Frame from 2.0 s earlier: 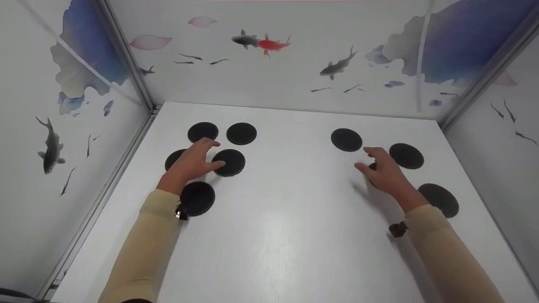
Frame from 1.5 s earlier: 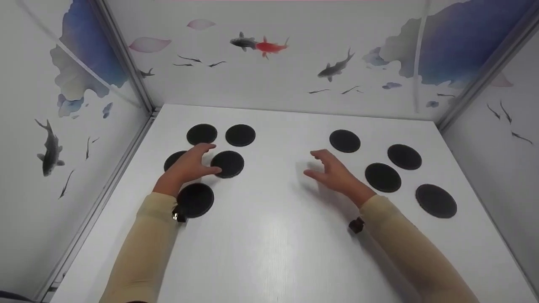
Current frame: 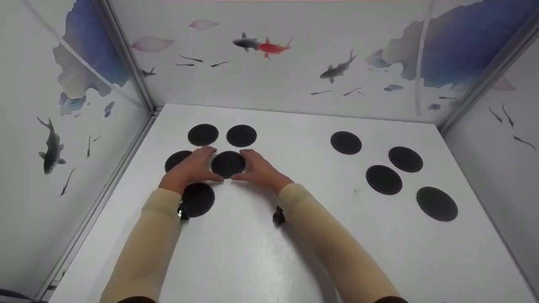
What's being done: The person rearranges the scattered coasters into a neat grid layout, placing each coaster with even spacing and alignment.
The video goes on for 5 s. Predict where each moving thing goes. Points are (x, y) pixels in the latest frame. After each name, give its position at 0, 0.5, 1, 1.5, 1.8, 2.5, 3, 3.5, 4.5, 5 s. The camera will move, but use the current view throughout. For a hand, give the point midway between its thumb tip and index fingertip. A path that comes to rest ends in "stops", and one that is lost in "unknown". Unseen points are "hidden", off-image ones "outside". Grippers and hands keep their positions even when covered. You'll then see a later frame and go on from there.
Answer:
round black coaster: (228, 164) (227, 165) (227, 164) (228, 163) (229, 164) (236, 160) (244, 158) (251, 155) (270, 149) (274, 148)
left hand: (225, 165) (228, 168) (231, 170) (232, 171) (232, 170) (237, 165) (245, 161) (253, 158) (271, 154) (276, 152)
right hand: (240, 166) (236, 166) (234, 169) (234, 169) (236, 168) (244, 163) (251, 161) (258, 158) (275, 153) (279, 151)

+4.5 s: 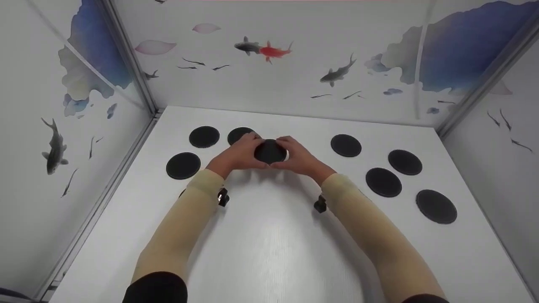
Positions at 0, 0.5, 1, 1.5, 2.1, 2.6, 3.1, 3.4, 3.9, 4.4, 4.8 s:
right hand: (276, 155) (280, 154) (282, 154) (281, 159) (279, 161) (279, 160) (279, 161) (279, 161) (279, 160) (280, 160) (286, 159)

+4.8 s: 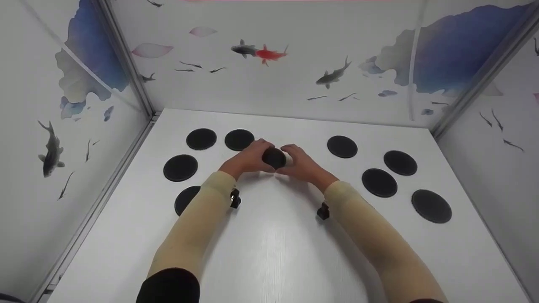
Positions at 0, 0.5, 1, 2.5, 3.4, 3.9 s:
left hand: (278, 161) (292, 160) (320, 170) (372, 181) (380, 184) (382, 187)
right hand: (282, 161) (301, 164) (328, 170) (388, 184) stops

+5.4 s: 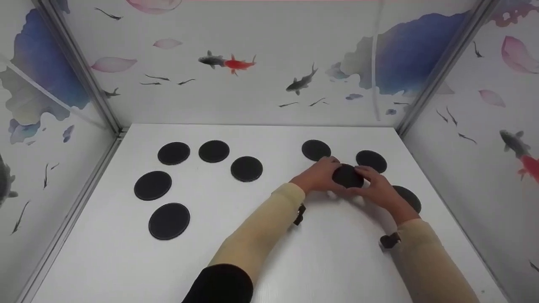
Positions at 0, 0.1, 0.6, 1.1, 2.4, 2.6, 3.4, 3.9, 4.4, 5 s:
round black coaster: (348, 177) (346, 176) (335, 172) (323, 170) (292, 166) (289, 165) (280, 166) stops
left hand: (347, 180) (345, 179) (333, 174) (321, 172) (292, 169) (289, 169) (280, 170) stops
right hand: (354, 180) (352, 179) (342, 176) (329, 173) (300, 169) (297, 168) (287, 169) stops

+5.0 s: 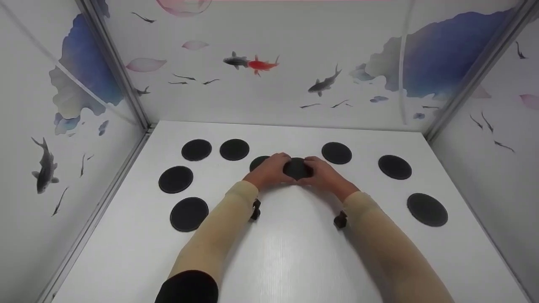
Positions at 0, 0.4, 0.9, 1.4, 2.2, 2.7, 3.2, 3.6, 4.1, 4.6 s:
left hand: (298, 172) (298, 172) (297, 172) (297, 174) (294, 171) (298, 170) (312, 157) (325, 153) (332, 154) (334, 154)
right hand: (303, 173) (303, 173) (304, 173) (304, 173) (304, 175) (310, 173) (330, 162) (342, 154) stops

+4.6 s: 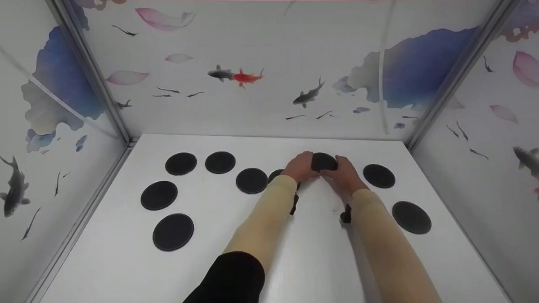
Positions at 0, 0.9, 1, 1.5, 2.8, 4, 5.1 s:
round black coaster: (324, 162) (324, 163) (324, 163) (323, 163) (320, 167) (316, 175) (316, 180)
left hand: (320, 165) (323, 165) (322, 166) (326, 167) (317, 170) (313, 179) (313, 184)
right hand: (332, 164) (326, 166) (325, 166) (328, 168) (329, 170) (325, 178) (325, 183)

